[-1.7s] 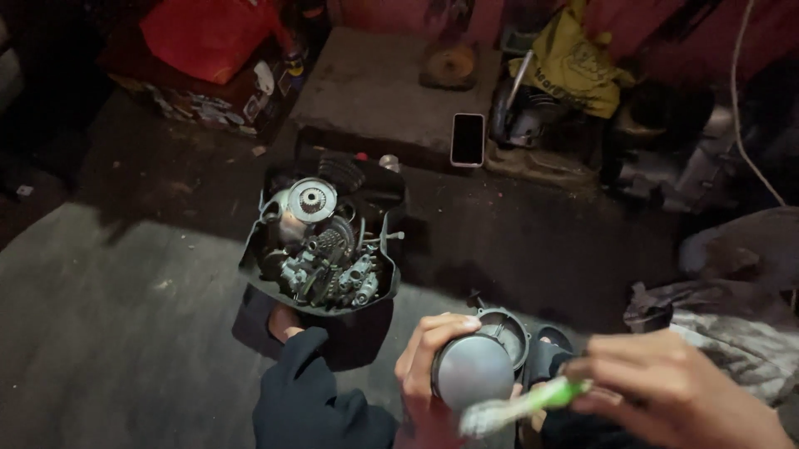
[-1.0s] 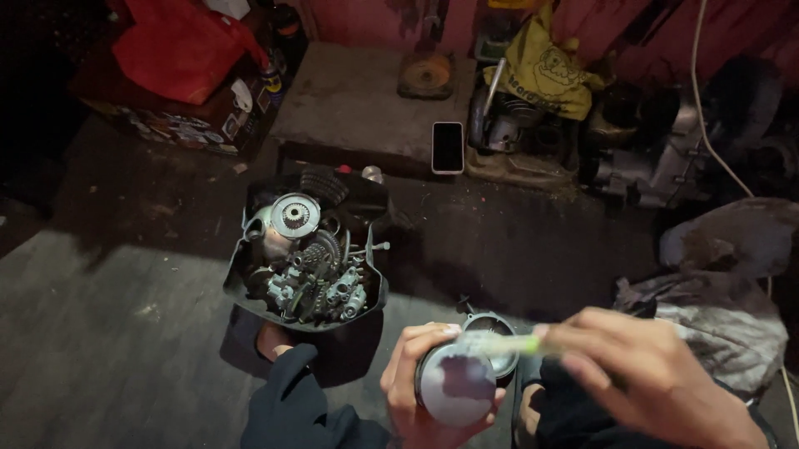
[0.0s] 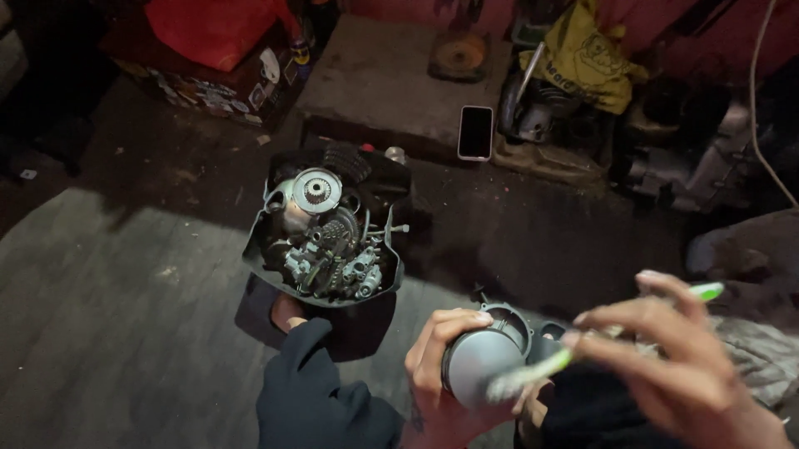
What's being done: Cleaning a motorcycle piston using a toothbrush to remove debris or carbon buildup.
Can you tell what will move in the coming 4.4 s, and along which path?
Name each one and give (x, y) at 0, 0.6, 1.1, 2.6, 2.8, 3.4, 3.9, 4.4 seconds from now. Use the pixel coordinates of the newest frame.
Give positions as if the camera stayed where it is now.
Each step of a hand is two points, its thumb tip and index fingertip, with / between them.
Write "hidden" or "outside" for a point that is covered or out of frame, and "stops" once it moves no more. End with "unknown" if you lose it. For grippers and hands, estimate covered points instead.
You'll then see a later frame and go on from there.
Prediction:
gray metal piston: (483, 370) (488, 368) (491, 374) (473, 381) (478, 383) (482, 388) (485, 375) (472, 366)
green and white toothbrush: (603, 339) (593, 338) (590, 339) (585, 349) (598, 331) (585, 362) (612, 324) (605, 328)
left hand: (541, 380)/(488, 322) (541, 380)/(492, 323) (539, 380)/(496, 326) (439, 358)/(489, 327) (448, 355)/(495, 330) (452, 360)/(501, 311) (470, 366)/(455, 279) (432, 346)/(457, 278)
right hand: (615, 361)/(576, 336) (605, 352)/(572, 329) (596, 355)/(566, 337) (583, 372)/(573, 343) (586, 357)/(578, 334) (583, 384)/(573, 363) (602, 341)/(600, 318) (591, 343)/(592, 322)

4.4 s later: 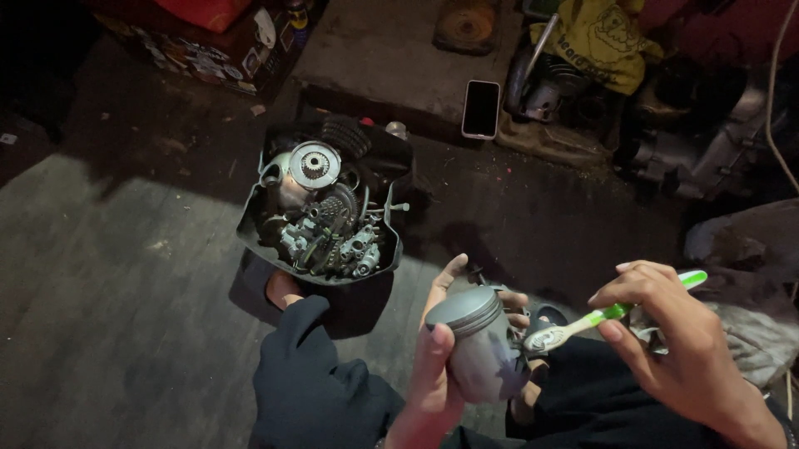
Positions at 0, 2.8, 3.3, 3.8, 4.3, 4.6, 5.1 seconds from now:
gray metal piston: (478, 345) (594, 323) (535, 342) (506, 361) (521, 381) (535, 382) (542, 390)
green and white toothbrush: (615, 311) (662, 296) (597, 343) (629, 303) (625, 319) (609, 336) (619, 342)
left hand: (439, 325)/(463, 256) outside (474, 366)/(527, 286) (449, 339)/(532, 300) (497, 390)/(532, 286) (533, 421)/(543, 288) (553, 440)/(545, 280)
right hand: (600, 326)/(602, 304) (619, 392)/(589, 285) (560, 414)/(531, 320) (604, 319)/(598, 303) (596, 350)/(604, 324) (585, 372)/(586, 343) (592, 388)/(590, 356)

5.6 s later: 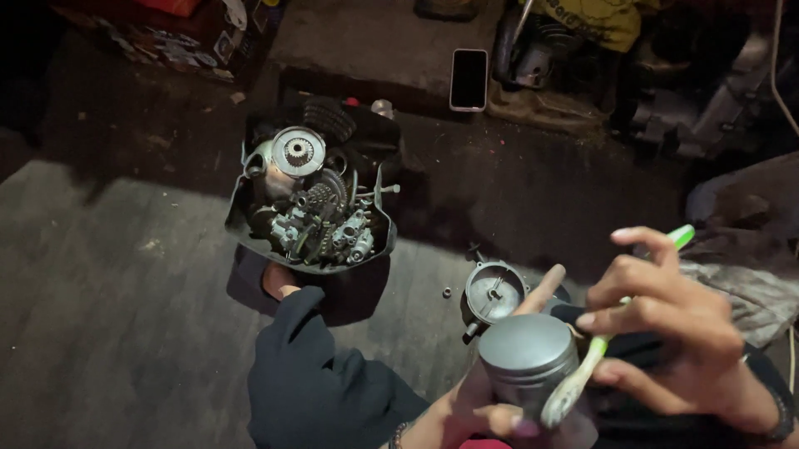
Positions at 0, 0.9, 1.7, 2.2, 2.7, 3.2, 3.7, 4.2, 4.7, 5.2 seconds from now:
gray metal piston: (536, 375) (525, 346) (518, 323) (519, 331) (524, 356) (498, 351) (498, 364) (500, 361) (493, 350) (485, 342)
green and white toothbrush: (614, 323) (614, 300) (655, 293) (669, 285) (672, 284) (613, 312) (609, 365) (617, 338) (624, 334) (603, 351)
left hand: (529, 419)/(551, 279) (559, 398)/(556, 328) (571, 368)/(515, 287) (564, 384)/(516, 296) (544, 426)/(561, 348) (452, 331)/(531, 301) (456, 329)/(527, 329) (466, 333)/(516, 305) (486, 354)/(504, 313) (473, 327)/(492, 303)
right hand: (587, 370)/(585, 335) (575, 345)/(584, 311) (591, 337)/(604, 307) (627, 318)/(642, 279) (626, 316)/(646, 279) (585, 332)/(585, 308) (589, 400)/(591, 377) (590, 366)/(598, 349) (594, 357)/(599, 337) (571, 377)/(572, 361)

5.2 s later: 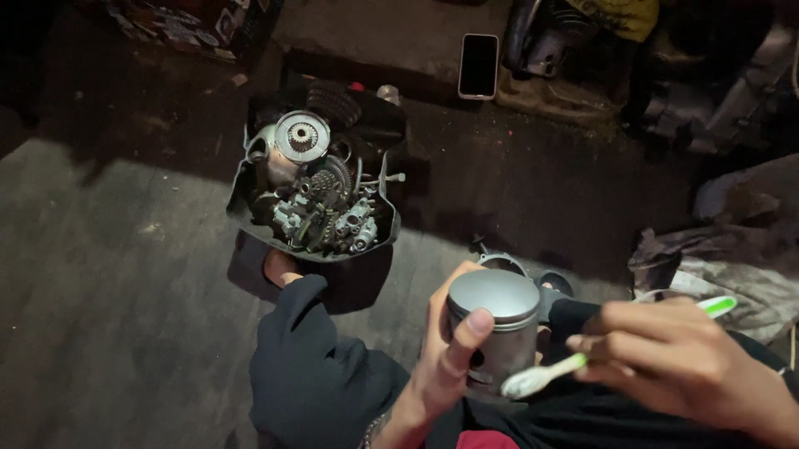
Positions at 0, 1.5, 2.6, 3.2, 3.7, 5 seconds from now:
gray metal piston: (497, 334) (501, 346) (469, 293) (487, 387) outside (484, 256)
green and white toothbrush: (618, 347) (614, 357) (644, 298) (657, 323) (701, 326) (539, 148)
left hand: (487, 320)/(505, 294) (472, 314)/(499, 283) (404, 287)/(462, 243) outside/(473, 316) outside/(532, 432) (473, 300)/(459, 198)
right hand: (583, 372)/(584, 355) (583, 381)/(580, 362) (617, 300)/(627, 289) (641, 329)/(639, 317) (682, 351)/(654, 323) (508, 236)/(532, 191)

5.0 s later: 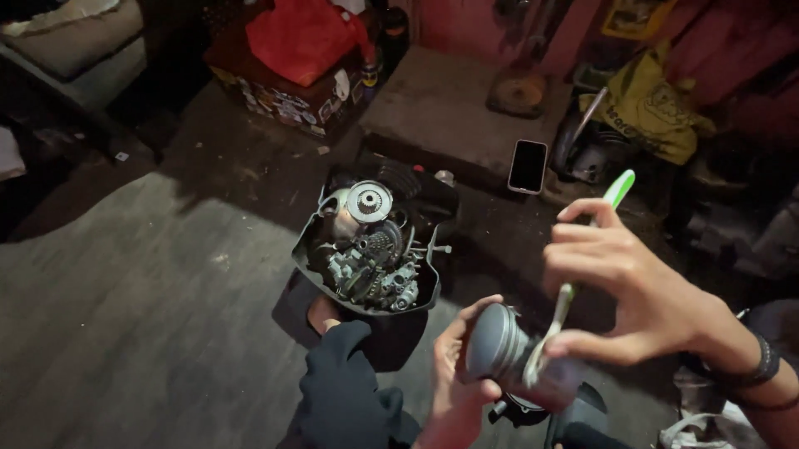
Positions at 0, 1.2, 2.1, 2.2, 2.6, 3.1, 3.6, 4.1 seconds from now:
gray metal piston: (522, 358) (522, 391) (517, 408) (516, 397) (501, 399) (472, 397) (477, 393) (479, 411)
green and white toothbrush: (576, 277) (553, 294) (555, 323) (560, 290) (543, 312) (545, 330) (562, 396) (584, 373)
left hand: (513, 398)/(501, 301) (501, 416)/(507, 338) (488, 440)/(516, 341) (477, 415)/(511, 328) (474, 434)/(501, 349) (413, 350)/(488, 346) (431, 358)/(488, 330) (432, 355)/(506, 353)
right hand: (547, 345)/(568, 310) (540, 352)/(553, 316) (552, 396)/(550, 342) (542, 341)/(551, 307) (515, 383)/(536, 338) (548, 338)/(524, 330) (543, 433)/(547, 421) (552, 394)/(564, 399)

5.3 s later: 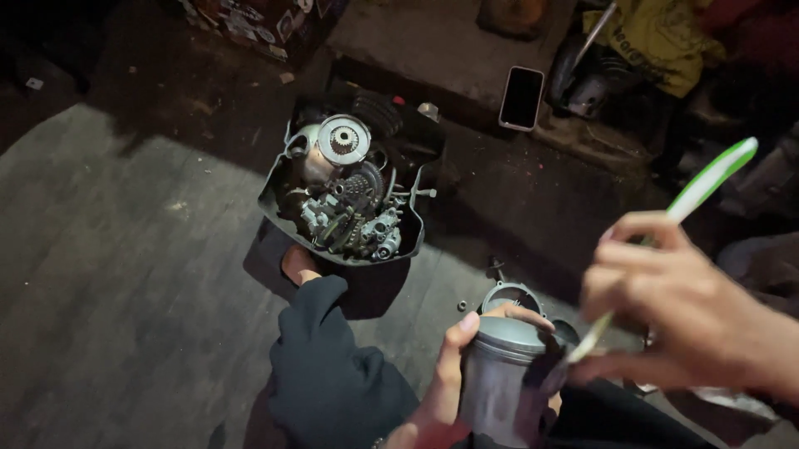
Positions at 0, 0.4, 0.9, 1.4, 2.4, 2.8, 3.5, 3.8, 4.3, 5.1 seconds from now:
gray metal piston: (506, 380) (499, 368) (489, 350) (492, 351) (487, 326) (505, 337) (502, 354) (498, 352) (504, 349) (479, 333)
green and white toothbrush: (643, 262) (697, 264) (619, 332) (635, 315) (615, 347) (622, 362) (634, 327) (637, 339) (639, 329) (625, 330)
left hand: (473, 317)/(543, 328) (454, 305)/(525, 299) (431, 297)/(505, 283) (432, 300)/(512, 288) (428, 298)/(474, 267) (489, 336)/(494, 280) (458, 310)/(507, 292) (455, 310)/(500, 288) (483, 328)/(501, 288) (422, 302)/(473, 272)
right hand: (581, 375)/(597, 335) (651, 288)/(663, 243) (578, 357)/(584, 354) (592, 351)/(586, 341) (573, 373)/(563, 367) (577, 391)/(582, 390) (574, 345)/(585, 343) (576, 359)/(586, 360) (584, 347)/(589, 346) (579, 356)/(585, 356)

